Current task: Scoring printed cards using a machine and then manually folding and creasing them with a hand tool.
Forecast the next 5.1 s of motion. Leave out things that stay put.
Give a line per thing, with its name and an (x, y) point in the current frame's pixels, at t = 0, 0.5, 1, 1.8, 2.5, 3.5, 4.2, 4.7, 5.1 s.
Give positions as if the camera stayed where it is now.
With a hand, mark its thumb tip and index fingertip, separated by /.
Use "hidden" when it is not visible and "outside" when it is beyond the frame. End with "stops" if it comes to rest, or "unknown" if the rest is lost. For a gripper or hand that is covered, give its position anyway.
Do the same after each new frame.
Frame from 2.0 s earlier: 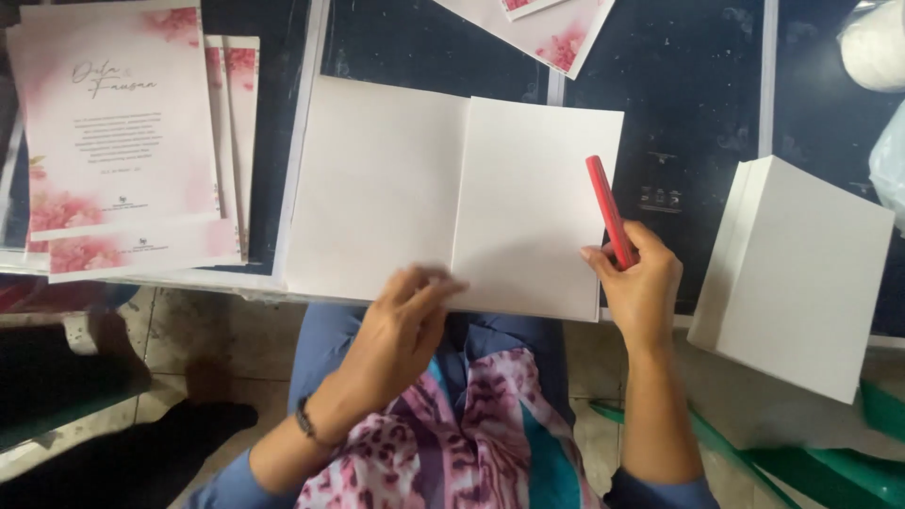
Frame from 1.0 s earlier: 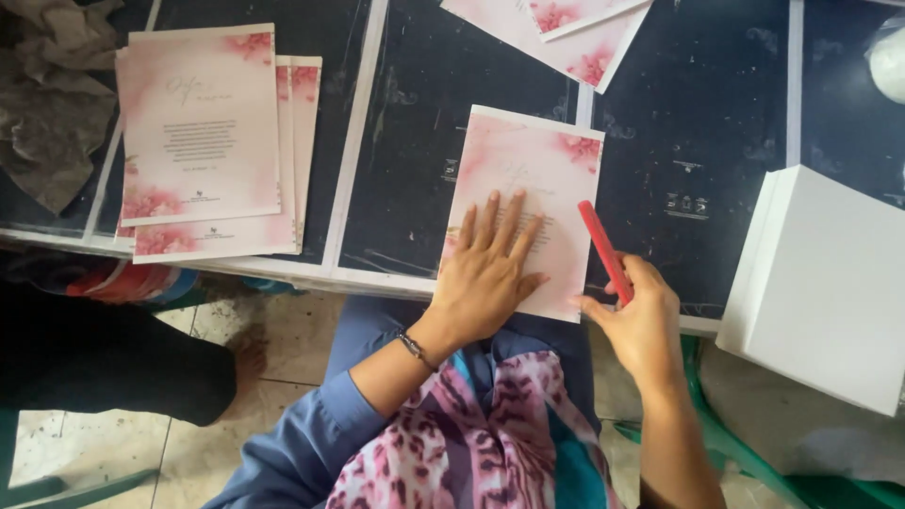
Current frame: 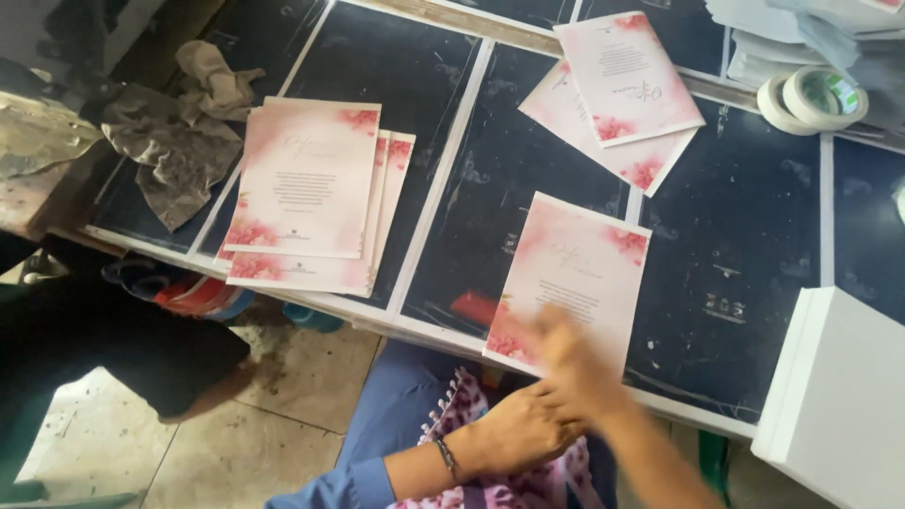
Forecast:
red creasing stick: (495, 314) (650, 276) (685, 214) (655, 294) (653, 323) (671, 390) (756, 365) (830, 388) outside
pink floral folded card: (568, 287) (566, 288) (363, 139) (339, 160) stops
pink floral folded card: (629, 78) (629, 78) (629, 78) (639, 69) (583, 226) (591, 293) (619, 311) (582, 294) (584, 289)
left hand: (573, 427)/(585, 423) (564, 388)/(600, 362) (295, 248)/(290, 257) (577, 39)/(575, 38) (607, 270)/(600, 271) (613, 383)/(619, 373) (529, 289)/(527, 281) (437, 337)/(458, 312) (460, 312)/(457, 276)
right hand: (550, 324)/(536, 305) (668, 312)/(652, 279) (662, 233)/(676, 226) (656, 305)/(685, 284) (612, 320)/(608, 311) (627, 377)/(623, 373) (698, 392)/(726, 376) (780, 413)/(805, 424) (902, 444)/outside

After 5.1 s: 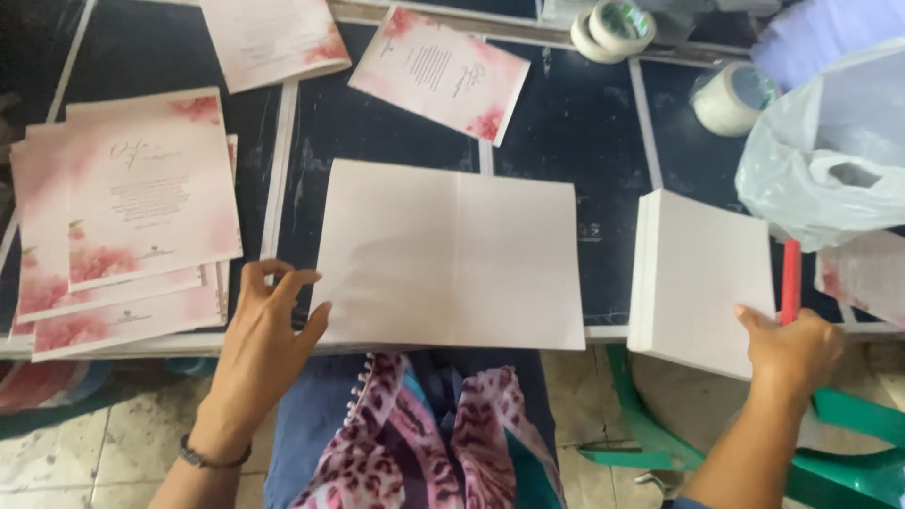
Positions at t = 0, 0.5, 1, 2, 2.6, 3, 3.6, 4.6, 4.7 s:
red creasing stick: (790, 290) (726, 354) (627, 277) (584, 260) (565, 257) (545, 272) (386, 320) (546, 214) (576, 179)
pink floral folded card: (452, 257) (452, 257) (422, 250) (446, 253) (436, 246) (469, 247) (464, 246) stops
white insert sheet: (711, 283) (648, 245) (522, 251) (516, 258) (500, 260) hidden hidden hidden hidden
left hand: (327, 311)/(317, 275) (418, 310)/(423, 294) (445, 317)/(447, 295) (455, 346)/(470, 332) (380, 338)/(372, 286) (489, 323)/(496, 270) (495, 374)/(521, 349) (492, 355)/(510, 297) (498, 340)/(506, 291)
right hand: (739, 307)/(789, 328) (714, 305)/(723, 297) (576, 284)/(592, 261) (562, 291)/(580, 274) (546, 287)/(563, 267) (523, 306)/(542, 282) (466, 260)/(459, 248) (552, 229)/(547, 212) (569, 198)/(578, 184)

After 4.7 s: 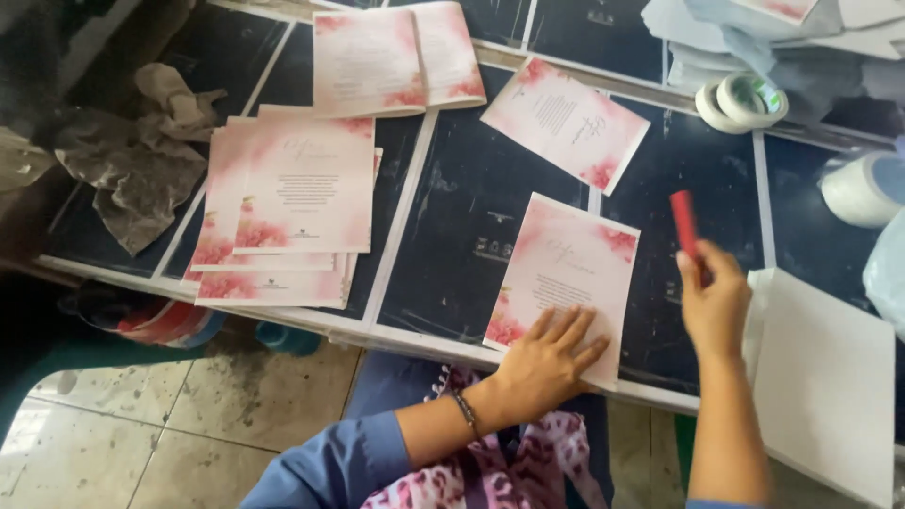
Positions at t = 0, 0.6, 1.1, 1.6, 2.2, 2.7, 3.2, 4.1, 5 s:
red creasing stick: (689, 240) (598, 178) (605, 184) (735, 351) (695, 410) (707, 406) (707, 400) (857, 381) outside
pink floral folded card: (563, 290) (275, 145) (276, 202) stops
pink floral folded card: (566, 124) (572, 112) (574, 129) (592, 265) (641, 308) (636, 295) (622, 312) (547, 296) (546, 291)
white insert sheet: hidden hidden hidden (830, 380) (830, 380) (830, 380) (830, 380) (830, 380) (884, 366)
left hand: (589, 384)/(608, 337) (221, 241)/(249, 238) (458, 243)/(462, 207) (534, 293)/(527, 283) (634, 403)/(642, 385) (642, 399)/(654, 391) (617, 347)/(619, 337) (402, 349)/(383, 347) (436, 323)/(431, 304)
right hand: (677, 258)/(689, 246) (594, 182)/(600, 178) (611, 198)/(616, 192) (677, 335)/(695, 332) (648, 393)/(652, 383) (658, 392)/(657, 378) (660, 395)/(667, 381) (794, 400)/(823, 416) (903, 428)/outside

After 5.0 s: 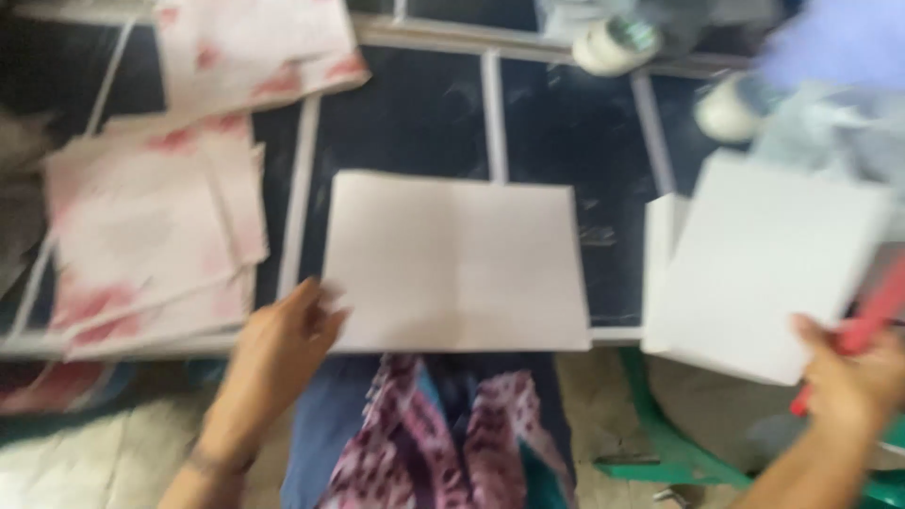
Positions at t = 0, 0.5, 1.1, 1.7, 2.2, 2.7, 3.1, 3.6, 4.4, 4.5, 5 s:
red creasing stick: (860, 328) (647, 293) (621, 288) (597, 260) (606, 276) (568, 276) (560, 273) (420, 239) (587, 195) (597, 188) (315, 84)
pink floral folded card: (455, 263) (426, 262) (433, 261) (451, 265) (460, 280) (481, 263) (483, 261) (482, 259) (471, 259) (459, 217) (158, 234)
white insert sheet: (771, 269) (543, 260) (525, 262) (518, 267) (526, 287) hidden hidden hidden hidden hidden hidden
left hand: (346, 319)/(339, 301) (461, 322)/(463, 301) (450, 329)/(453, 312) (452, 337)/(458, 311) (407, 389)/(414, 358) (499, 330)/(493, 275) (515, 403)/(538, 362) (507, 388)/(536, 362) (475, 324)/(495, 294) (413, 289)/(428, 267) (199, 317)/(169, 265)
right hand: (794, 320)/(834, 332) (598, 300)/(613, 277) (580, 294)/(593, 275) (567, 296)/(589, 286) (574, 312)/(595, 295) (543, 314)/(557, 296) (568, 294)/(556, 272) (454, 236)/(467, 250) (588, 213)/(591, 192) (572, 195)/(591, 169) (339, 109)/(334, 99)

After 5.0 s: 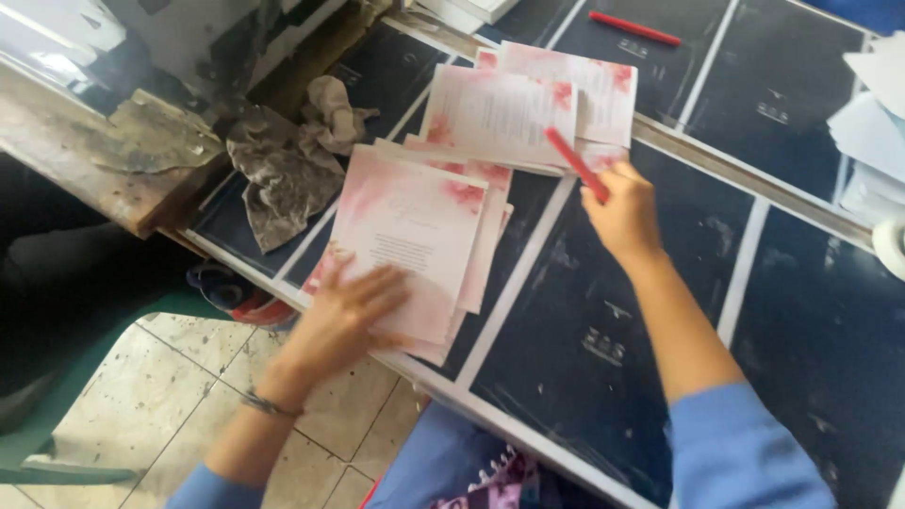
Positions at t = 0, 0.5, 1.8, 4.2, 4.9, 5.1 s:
red creasing stick: (580, 167) (534, 157) (618, 475) outside outside (822, 507)
pink floral folded card: (499, 117) (502, 113) (640, 366) (654, 401) (616, 378) (623, 381)
white insert sheet: hidden hidden hidden (835, 476) (733, 438) (726, 431)
left hand: (414, 341)/(421, 293) (462, 328)/(467, 306) (567, 393)/(571, 352) (644, 464)/(649, 440) (609, 454)/(620, 426) (607, 455)/(620, 430)
right hand: (588, 195)/(591, 186) (553, 173)/(555, 162) (646, 466)/(648, 443) outside (772, 500)/(800, 488) (760, 495)/(791, 481)

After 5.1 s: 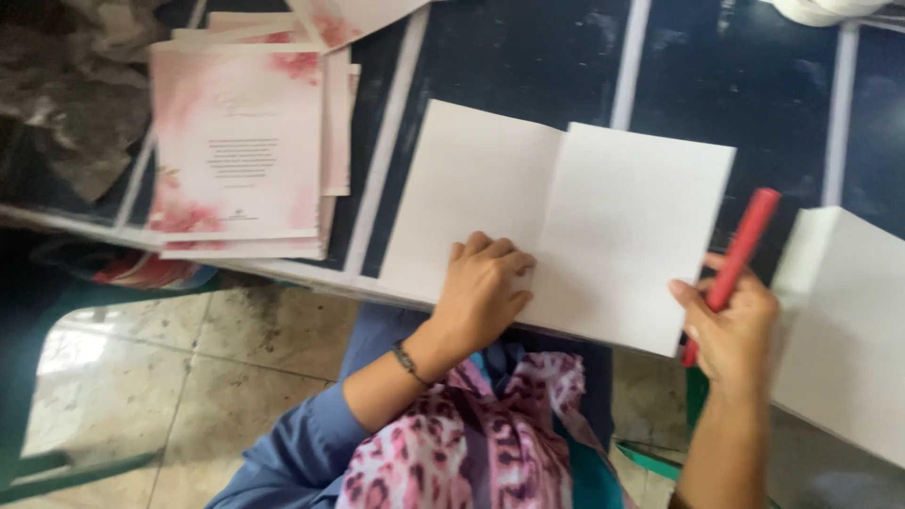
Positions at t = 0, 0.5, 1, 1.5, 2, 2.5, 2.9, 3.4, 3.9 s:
red creasing stick: (730, 276) (691, 244) (733, 279) (687, 262) (697, 240) (583, 123) (650, 172) (717, 266) (670, 146)
pink floral folded card: (523, 219) (533, 220) (560, 258) (584, 235) (579, 229) (584, 227) (581, 235) (301, 77) (265, 128)
white insert sheet: (632, 235) (610, 240) (632, 278) hidden hidden hidden hidden hidden hidden
left hand: (522, 294)/(530, 267) (521, 298)/(533, 271) (459, 361)/(466, 363) (584, 312)/(590, 256) (578, 391)/(619, 354) (573, 368)/(616, 352) (578, 337)/(616, 321) (176, 186)/(202, 179) (253, 75)/(250, 39)
right hand: (675, 285)/(702, 262) (654, 280)/(683, 267) (683, 314)/(719, 287) (645, 296)/(655, 291) (697, 287)/(692, 254) (607, 171)/(594, 139) (670, 204)/(665, 174) (705, 263)/(697, 244) (636, 156)/(638, 155)

